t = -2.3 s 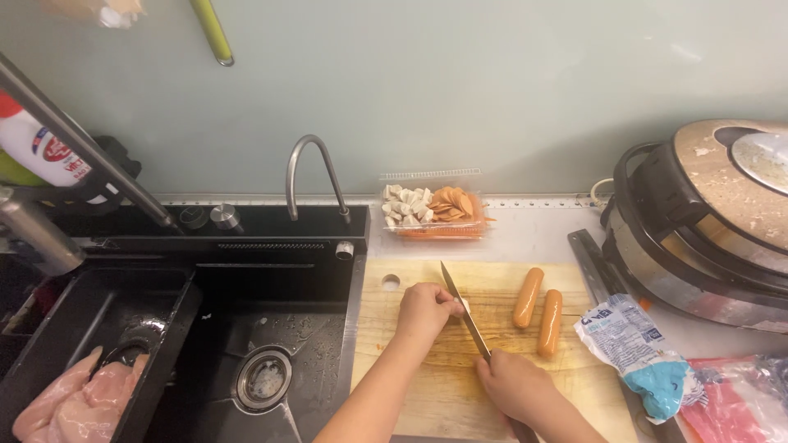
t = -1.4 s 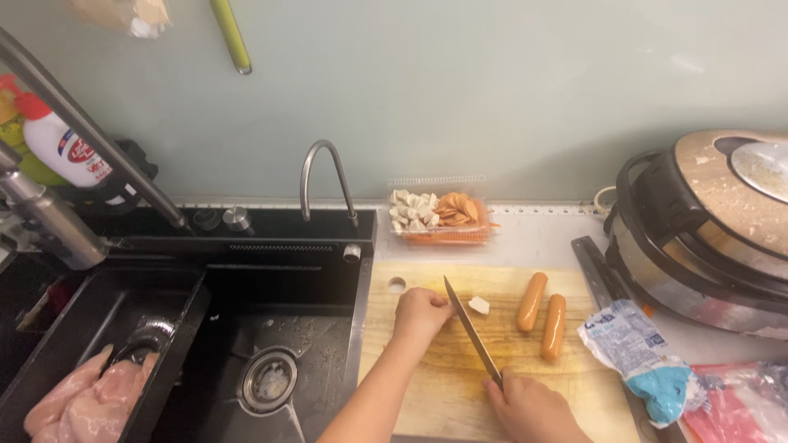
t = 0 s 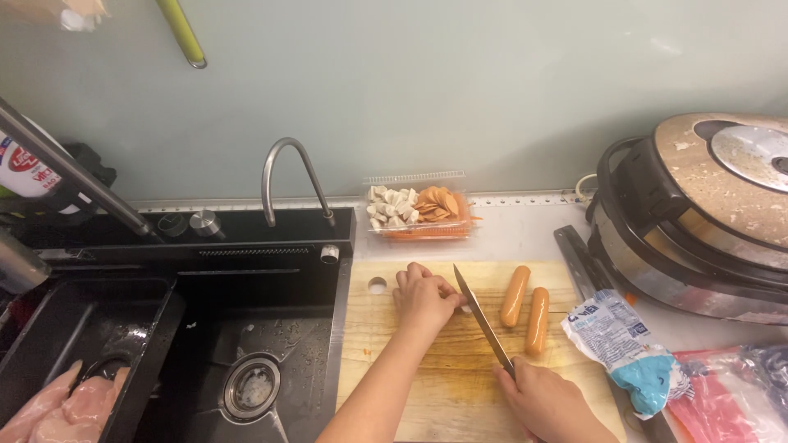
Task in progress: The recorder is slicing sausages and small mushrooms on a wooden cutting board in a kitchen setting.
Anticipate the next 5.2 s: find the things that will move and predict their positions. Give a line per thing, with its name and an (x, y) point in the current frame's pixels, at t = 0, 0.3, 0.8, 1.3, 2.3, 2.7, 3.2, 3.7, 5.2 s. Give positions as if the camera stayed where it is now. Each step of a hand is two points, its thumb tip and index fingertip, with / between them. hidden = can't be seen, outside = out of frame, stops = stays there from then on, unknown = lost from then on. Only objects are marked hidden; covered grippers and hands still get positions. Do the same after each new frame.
kitchen knife with dark handle: (499, 349) (491, 350) (534, 345) (522, 317) (567, 300) (594, 323) (551, 342) (488, 354) (474, 347)
orange sausage: (515, 295) (515, 295) (515, 295) (515, 295) (515, 295) (500, 280) (441, 289) (434, 302) (434, 299)
left hand: (469, 296)/(452, 303) (463, 298)/(452, 302) (471, 292)/(450, 271) (447, 317)/(454, 306) (467, 242)/(469, 228) (493, 292)/(496, 275) (439, 303)/(434, 293) (442, 305)/(428, 299) (434, 294)/(428, 301)
right hand: (500, 370)/(517, 392) (486, 357)/(499, 396) (525, 356)/(532, 386) (522, 341)/(526, 365) (559, 314)/(551, 337) (584, 340)/(577, 357) (546, 361)/(538, 372) (486, 366)/(497, 379) (477, 369)/(497, 377)

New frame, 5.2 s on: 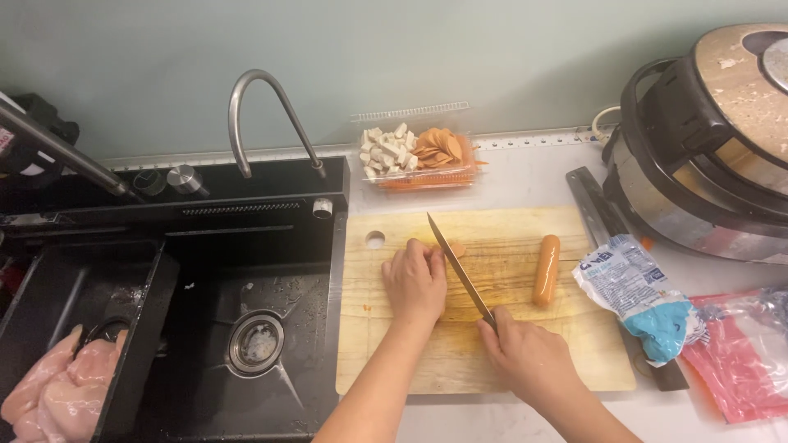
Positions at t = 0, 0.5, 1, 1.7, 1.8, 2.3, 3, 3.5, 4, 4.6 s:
kitchen knife with dark handle: (480, 304) (472, 303) (489, 309) (493, 330) (502, 336) (484, 303) (494, 312) (471, 290) (502, 314) (493, 305)
right hand: (484, 326)/(505, 333) (471, 317)/(490, 326) (488, 325)/(507, 348) (492, 345)/(511, 361) (503, 355)/(524, 379) (487, 320)/(508, 343) (493, 328)/(515, 354) (470, 311)/(489, 329) (503, 335)/(526, 357) (493, 322)/(520, 344)

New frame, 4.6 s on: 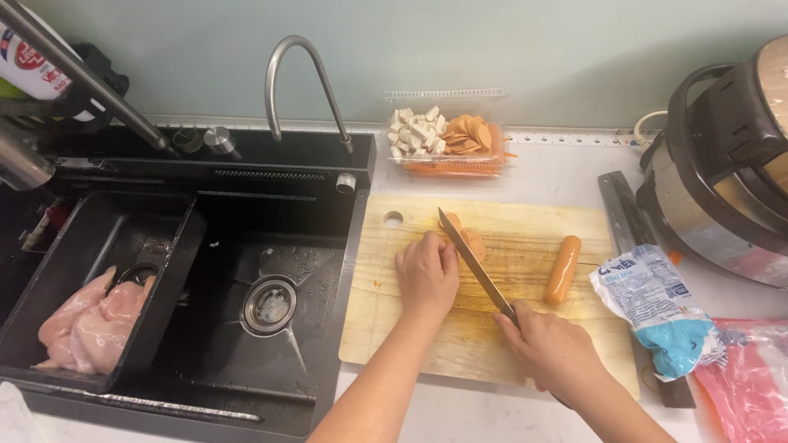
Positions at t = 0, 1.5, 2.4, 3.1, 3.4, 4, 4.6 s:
kitchen knife with dark handle: (501, 300) (499, 311) (489, 292) (504, 307) (484, 290) (504, 308) (482, 294)
right hand: (498, 317)/(523, 343) (503, 328)/(520, 348) (492, 306)/(506, 338) (500, 322)/(518, 348) (480, 309)/(500, 332) (502, 325)/(523, 353) (480, 314)/(498, 338)

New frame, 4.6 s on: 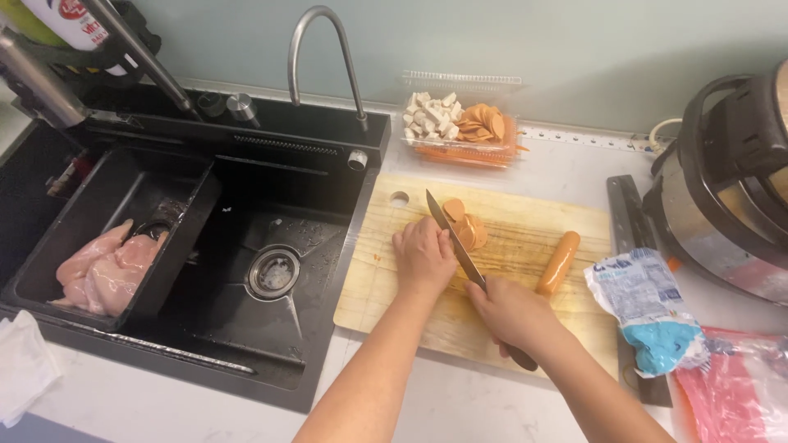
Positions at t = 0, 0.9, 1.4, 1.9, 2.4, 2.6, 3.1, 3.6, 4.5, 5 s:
kitchen knife with dark handle: (475, 276) (507, 294) (486, 288) (507, 322) (489, 298) (470, 279) (512, 317) (497, 293) (485, 307) (490, 303)
orange sausage: (449, 241) (452, 245) (449, 245) (448, 241) (447, 246) (446, 247) (446, 249) (447, 247) (445, 266) (441, 268)
left hand: (448, 231)/(441, 239) (448, 240)/(442, 244) (447, 241)/(442, 244) (446, 238)/(441, 245) (445, 238)/(440, 244) (445, 234)/(437, 243) (437, 233)/(434, 239) (449, 255)/(443, 253) (448, 257)/(446, 263) (447, 256)/(442, 261)
right hand: (470, 293)/(486, 319) (500, 309)/(515, 335) (483, 302)/(498, 337) (506, 341)/(518, 368) (484, 314)/(502, 346) (465, 296)/(479, 322) (509, 332)/(523, 368) (491, 310)/(503, 338) (484, 323)/(503, 346) (486, 323)/(508, 350)

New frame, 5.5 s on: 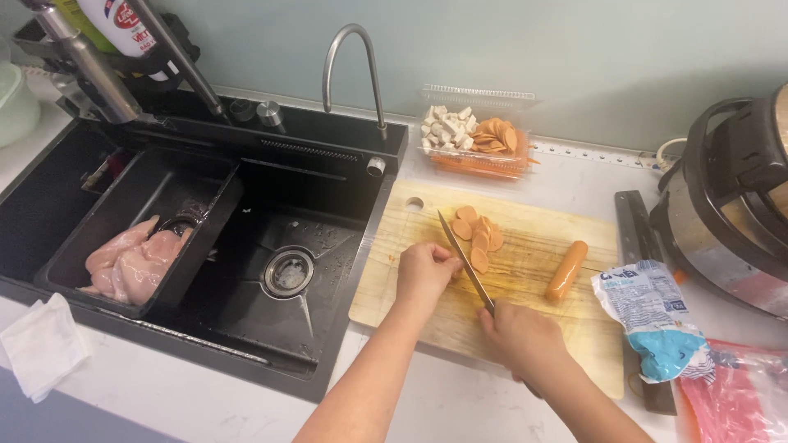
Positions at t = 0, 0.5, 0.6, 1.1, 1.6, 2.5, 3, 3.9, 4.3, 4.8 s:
kitchen knife with dark handle: (485, 297) (502, 302) (499, 306) (482, 299) (500, 310) (507, 315) (489, 313) (503, 320) (479, 311) (506, 324)
right hand: (484, 312)/(505, 329) (496, 318)/(517, 344) (496, 321)/(515, 344) (486, 314)/(507, 332) (494, 324)/(518, 349) (505, 323)/(524, 352) (489, 323)/(511, 348) (496, 333)/(515, 358) (476, 316)/(495, 341) (495, 332)/(514, 361)

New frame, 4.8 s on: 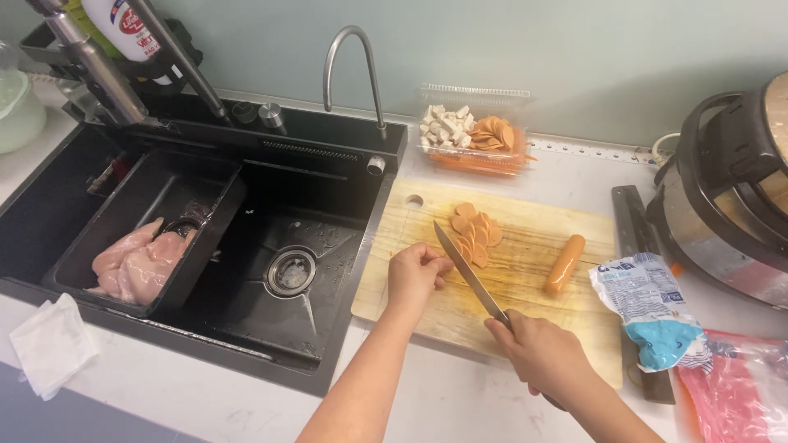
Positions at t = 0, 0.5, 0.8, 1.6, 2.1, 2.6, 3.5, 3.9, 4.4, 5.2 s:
kitchen knife with dark handle: (494, 309) (472, 296) (504, 330) (533, 263) (510, 252) (505, 120) stops
bunch of sausage slices: (475, 234) (475, 234) (475, 234) (478, 232) (470, 222) (497, 107) (479, 116) stops
small bunch of sausage slices: hidden hidden hidden hidden hidden (470, 197) (470, 197) (462, 218) (467, 219) (472, 87)
left hand: (445, 265)/(445, 268) (445, 268)/(445, 269) (444, 264)/(441, 267) (501, 283)/(473, 196) (477, 253)/(476, 239) (507, 127)/(500, 115) (469, 190)/(480, 172) (451, 251)/(458, 240) (463, 255)/(460, 249) (464, 116)/(464, 102)
right hand: (491, 325)/(510, 353) (473, 310)/(489, 349) (504, 349)/(523, 381) (530, 330)/(554, 316) (509, 326)/(541, 301) (506, 158)/(513, 153) (486, 230)/(472, 194) (471, 260)/(462, 249) (482, 262)/(476, 256) (488, 123)/(487, 116)

